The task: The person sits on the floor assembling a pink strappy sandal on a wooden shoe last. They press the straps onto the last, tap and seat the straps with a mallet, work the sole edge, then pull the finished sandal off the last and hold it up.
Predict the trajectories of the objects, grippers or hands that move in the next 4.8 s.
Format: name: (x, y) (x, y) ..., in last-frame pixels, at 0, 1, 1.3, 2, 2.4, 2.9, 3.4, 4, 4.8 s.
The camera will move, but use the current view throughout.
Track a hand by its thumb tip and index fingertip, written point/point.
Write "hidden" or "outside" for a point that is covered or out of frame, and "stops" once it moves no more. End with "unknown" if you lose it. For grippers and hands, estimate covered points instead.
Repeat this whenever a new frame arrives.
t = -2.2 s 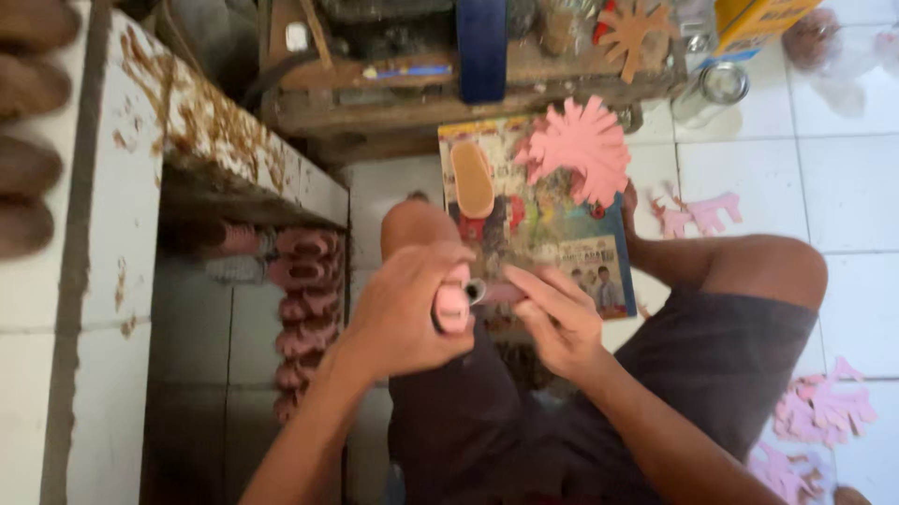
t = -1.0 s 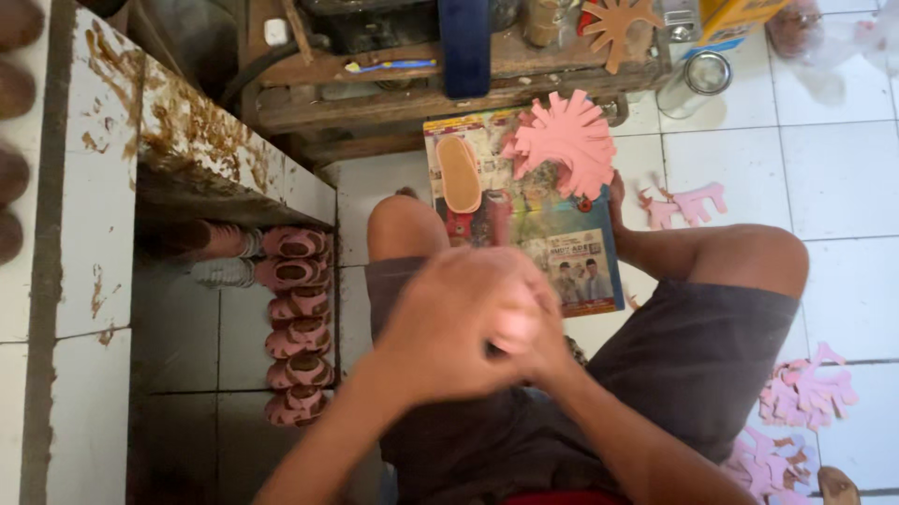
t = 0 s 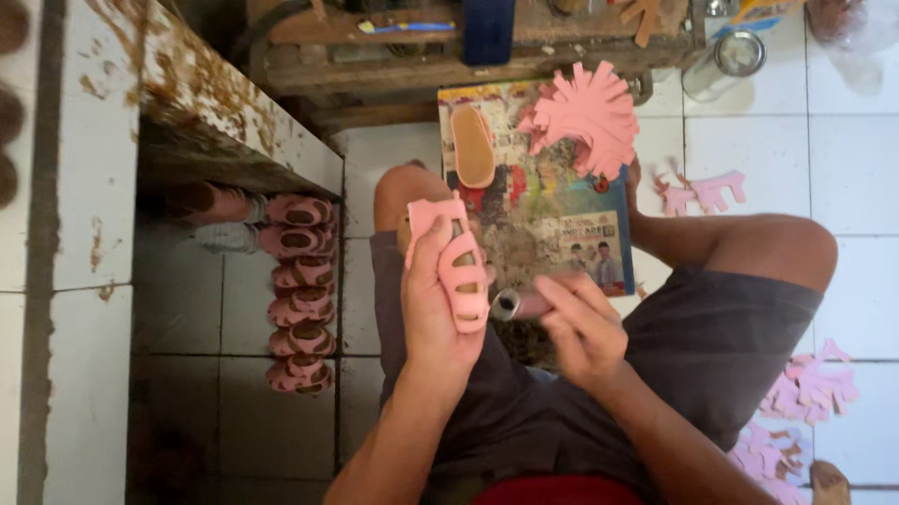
pink strappy sandal on a wooden last: (452, 262) (452, 264) (458, 261) (419, 242) (418, 242) (419, 247) (419, 252) (425, 253) (427, 259)
dark red tube-shaped tapping tool: (531, 303) (524, 298) (511, 311) (453, 283) (451, 289) (450, 259) (480, 244) (444, 272) (446, 235)
left hand: (438, 225)/(454, 217) (440, 231)/(453, 225) (446, 221)/(463, 209) (406, 210)/(381, 185) (405, 210)/(382, 185) (405, 212)/(390, 186) (413, 218)/(393, 189) (421, 221)/(401, 190) (417, 224)/(402, 195)
right hand: (547, 306)/(543, 276) (532, 305)/(530, 273) (530, 317)/(526, 290) (479, 290)/(467, 264) (479, 297)/(468, 272) (478, 266)/(464, 239) (496, 253)/(483, 225) (481, 279)/(470, 255) (485, 252)/(474, 224)

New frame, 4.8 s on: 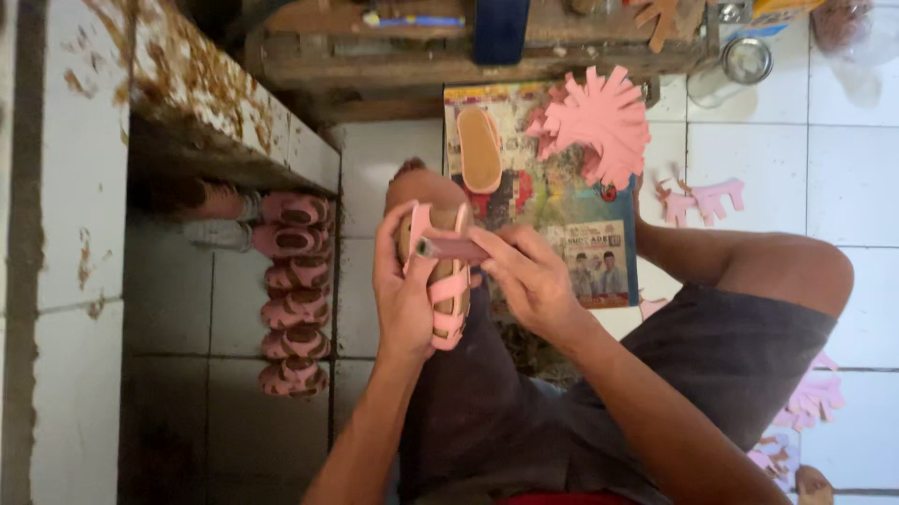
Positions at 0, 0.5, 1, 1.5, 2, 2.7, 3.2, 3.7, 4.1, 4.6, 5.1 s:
pink strappy sandal on a wooden last: (440, 274) (439, 275) (437, 276) (439, 273) (477, 325) (524, 361) (519, 354) (592, 319) (633, 318) (626, 318) (533, 278)
dark red tube-shaped tapping tool: (459, 248) (497, 244) (493, 241) (494, 260) (580, 246) (619, 269) (604, 287) (766, 277) (828, 306) (816, 338) (603, 376)
left hand: (431, 238)/(414, 205) (432, 237)/(416, 203) (425, 239)/(412, 207) (429, 237)/(409, 205) (484, 305)/(444, 237) (530, 358)/(483, 276) (565, 342)/(533, 247) (557, 395)/(547, 276) (583, 413)/(589, 309) (561, 399)/(572, 298) (533, 316)/(483, 229)
right hand: (499, 267)/(490, 238) (514, 252)/(503, 224) (509, 252)/(502, 221) (514, 274)/(506, 244) (590, 265)/(565, 239) (634, 288)/(584, 263) (577, 330)/(554, 302) (712, 300)/(656, 287) (758, 322)/(695, 309) (736, 354)/(683, 305) (554, 338)/(594, 284)

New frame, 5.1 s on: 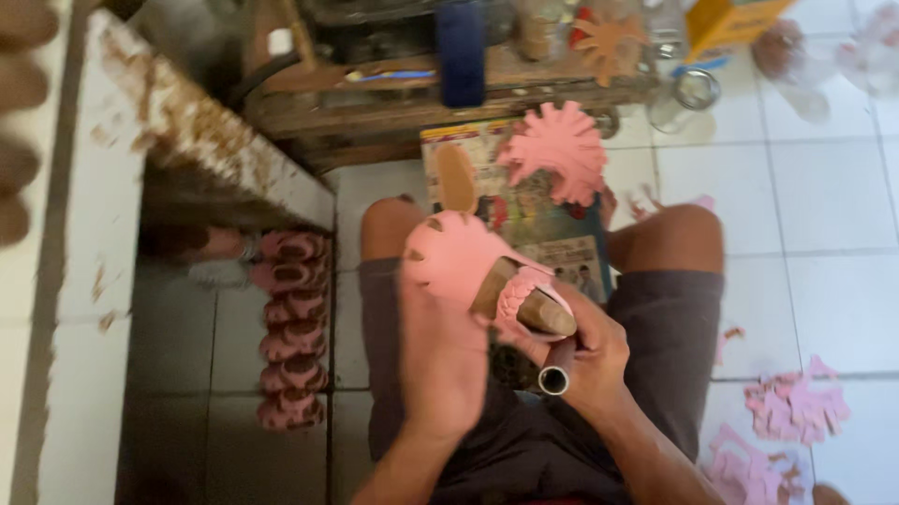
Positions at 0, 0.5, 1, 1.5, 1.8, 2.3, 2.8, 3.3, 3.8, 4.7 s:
pink strappy sandal on a wooden last: (485, 274) (348, 336) (272, 321) hidden hidden hidden hidden hidden hidden hidden
dark red tube-shaped tapping tool: (559, 362) (519, 358) (607, 273) (555, 246) (520, 226) (522, 223) (525, 226) stops
tan and pink insole: (454, 178) (454, 178) (454, 178) (454, 178) (454, 178) (456, 177) (481, 195) (523, 16) outside outside
tan and pink insole: hidden hidden hidden hidden hidden outside outside outside outside (397, 256)
left hand: (473, 296)/(435, 231) (322, 344)/(331, 296) (264, 300)/(266, 305) (269, 287)/(270, 298) (278, 231)/(260, 220) (454, 178)/(443, 141) (479, 195)/(489, 181) outside outside (391, 270)/(368, 238)
right hand: (514, 331)/(546, 281) (477, 339)/(486, 278) (578, 281)/(578, 269) (551, 269)/(559, 254) (527, 239)/(532, 222) (521, 232)/(541, 205) (495, 170)/(502, 146) (534, 51)/(529, 57) outside (480, 284)/(479, 285)

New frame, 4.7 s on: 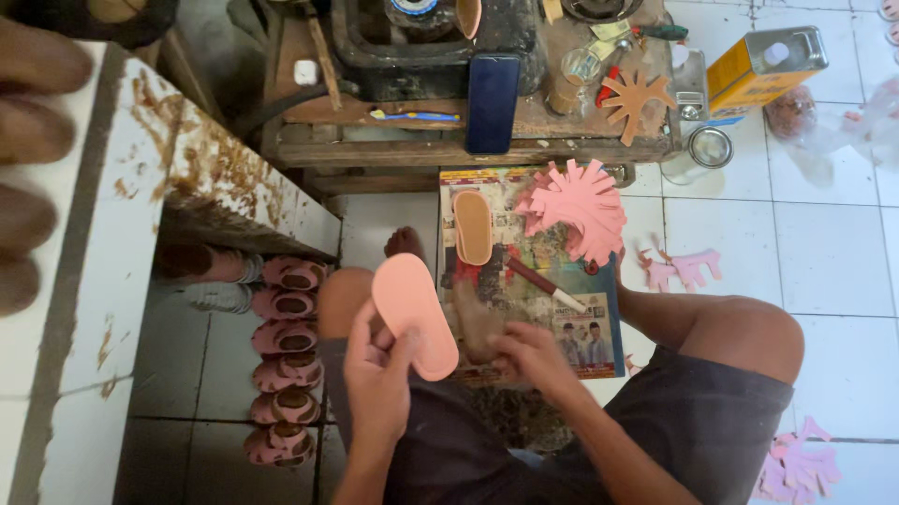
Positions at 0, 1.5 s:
tan and pink insole: (414, 316) (557, 329)
bare wooden shoe last: (476, 323) (597, 402)
left hand: (409, 333)/(386, 296) (629, 488)/(561, 329)
right hand: (492, 339)/(489, 338) (582, 433)/(636, 405)

